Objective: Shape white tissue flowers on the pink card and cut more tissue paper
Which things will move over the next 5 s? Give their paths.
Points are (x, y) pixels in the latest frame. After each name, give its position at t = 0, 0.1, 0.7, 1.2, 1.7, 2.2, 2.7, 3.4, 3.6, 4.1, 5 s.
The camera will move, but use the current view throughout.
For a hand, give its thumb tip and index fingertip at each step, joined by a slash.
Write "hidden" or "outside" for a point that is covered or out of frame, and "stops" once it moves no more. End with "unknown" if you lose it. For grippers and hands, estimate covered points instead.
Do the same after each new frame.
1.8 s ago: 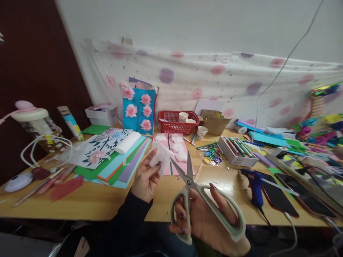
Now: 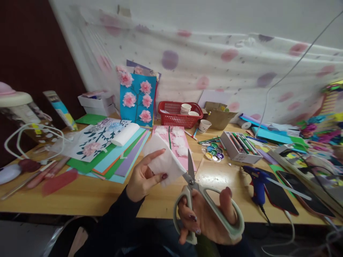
white tissue sheet: (163, 160) (162, 158) (159, 156) (159, 154) (165, 161) (166, 164) (167, 163) (174, 174) (174, 174) (175, 172) (172, 175)
left hand: (167, 173)/(163, 153) (168, 172)/(160, 148) (165, 171)/(151, 141) (165, 167)/(152, 138) (170, 175)/(160, 144) (170, 177)/(161, 148) (168, 176)/(157, 147) (175, 189)/(168, 156) (176, 188)/(166, 155) (176, 187)/(167, 155) (171, 189)/(168, 158)
right hand: (225, 187)/(186, 204) (219, 185)/(186, 203) (196, 191)/(185, 206) (195, 184)/(185, 205) (200, 185)/(184, 201) (201, 183)/(187, 203) unknown

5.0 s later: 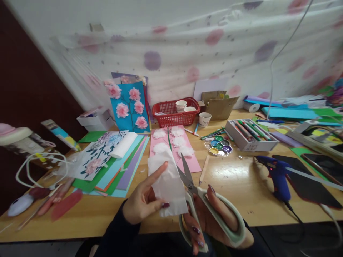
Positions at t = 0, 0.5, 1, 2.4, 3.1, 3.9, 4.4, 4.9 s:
scissors with pale green handles: (196, 193) (197, 190) (216, 176) (230, 181) stops
white tissue sheet: (168, 183) (172, 183) (178, 186) (169, 181) (172, 195) (179, 198) (179, 193) (187, 182)
left hand: (167, 201)/(164, 165) (176, 206)/(174, 172) (176, 204)/(170, 167) (164, 182)/(168, 167) (170, 182)/(159, 156) (165, 207)/(181, 195) (164, 209)/(180, 193) (185, 198)/(183, 183)
right hand: (205, 185)/(189, 216) (208, 181)/(193, 209) (209, 181)/(214, 186) (221, 207)/(221, 182) (177, 190)/(170, 187) (189, 190)/(183, 180) (185, 188)/(183, 177) (190, 186)/(190, 171)

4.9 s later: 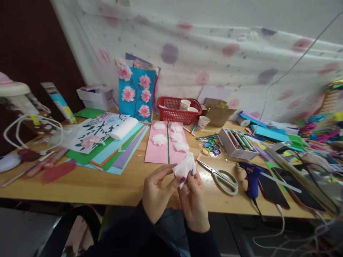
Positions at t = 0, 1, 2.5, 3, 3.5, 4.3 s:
white tissue sheet: (185, 168) (185, 183) (171, 171) (172, 173) (172, 175) (170, 177)
left hand: (182, 179)/(181, 168) (174, 179)/(175, 181) (162, 172)/(166, 175) (160, 175)/(166, 174) (163, 177)/(169, 176) (161, 172)/(164, 177)
right hand: (187, 171)/(188, 160) (206, 181)/(198, 170) (172, 177)/(174, 172) (179, 182)/(191, 177) (176, 184)/(180, 177) (171, 185)/(169, 181)

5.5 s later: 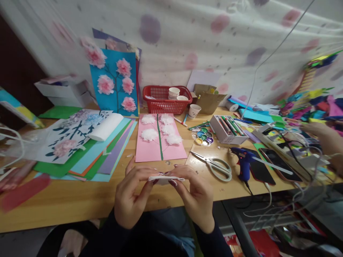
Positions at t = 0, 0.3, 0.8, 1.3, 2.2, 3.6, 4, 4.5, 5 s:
scissors with pale green handles: (211, 163) (211, 163) (211, 163) (210, 163) (236, 165) (233, 185) (217, 184) (202, 180) (211, 184)
white tissue sheet: (165, 179) (169, 177) (170, 171) (152, 164) (163, 143) (183, 144) (180, 148) (176, 146) (182, 153)
left hand: (151, 179)/(157, 179) (159, 176)/(158, 178) (161, 180)/(155, 173) (146, 170)/(146, 169) (162, 152)/(156, 142) (186, 159)/(176, 145) (181, 162)/(171, 143) (177, 160)/(167, 141) (182, 168)/(175, 147)
right hand: (173, 181)/(171, 181) (185, 171)/(178, 170) (183, 162)/(177, 162) (225, 169)/(218, 167) (235, 172)/(222, 160) (254, 188)/(204, 188) (231, 188)/(193, 191) (207, 187)/(185, 193) (231, 190)/(194, 198)

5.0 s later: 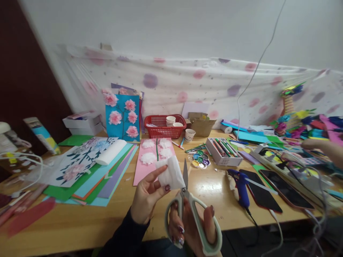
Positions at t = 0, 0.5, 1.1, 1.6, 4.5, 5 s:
scissors with pale green handles: (186, 196) (189, 197) (189, 199) (206, 187) hidden hidden
white tissue sheet: (171, 173) (173, 175) (175, 178) (164, 180) (167, 202) (168, 202)
left hand: (170, 187)/(166, 167) (171, 187)/(166, 168) (172, 191)/(168, 172) (160, 192)/(156, 172) (164, 195)/(162, 185) (165, 194)/(161, 185)
right hand: (210, 205)/(179, 215) (198, 199)/(176, 210) (197, 199)/(177, 219) (208, 192)/(209, 192) unknown

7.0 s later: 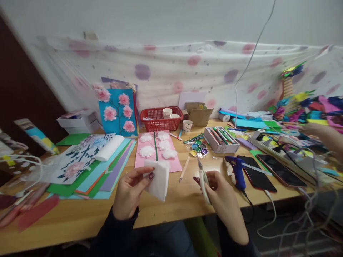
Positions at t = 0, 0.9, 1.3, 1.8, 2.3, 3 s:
scissors with pale green handles: (203, 178) (213, 181) stops
white tissue sheet: (158, 179) (170, 192) (171, 185) (172, 186) (168, 183) (166, 180)
left hand: (153, 177)/(150, 170) (168, 180)/(166, 181) (164, 174)/(159, 174) (167, 184)/(163, 178) (158, 174)/(158, 172) (162, 177)/(165, 175)
right hand: (199, 180)/(204, 181) (186, 187)/(183, 191) (187, 180)/(184, 187) (178, 187)/(173, 182) (180, 192)/(169, 191) (178, 195)/(166, 190)

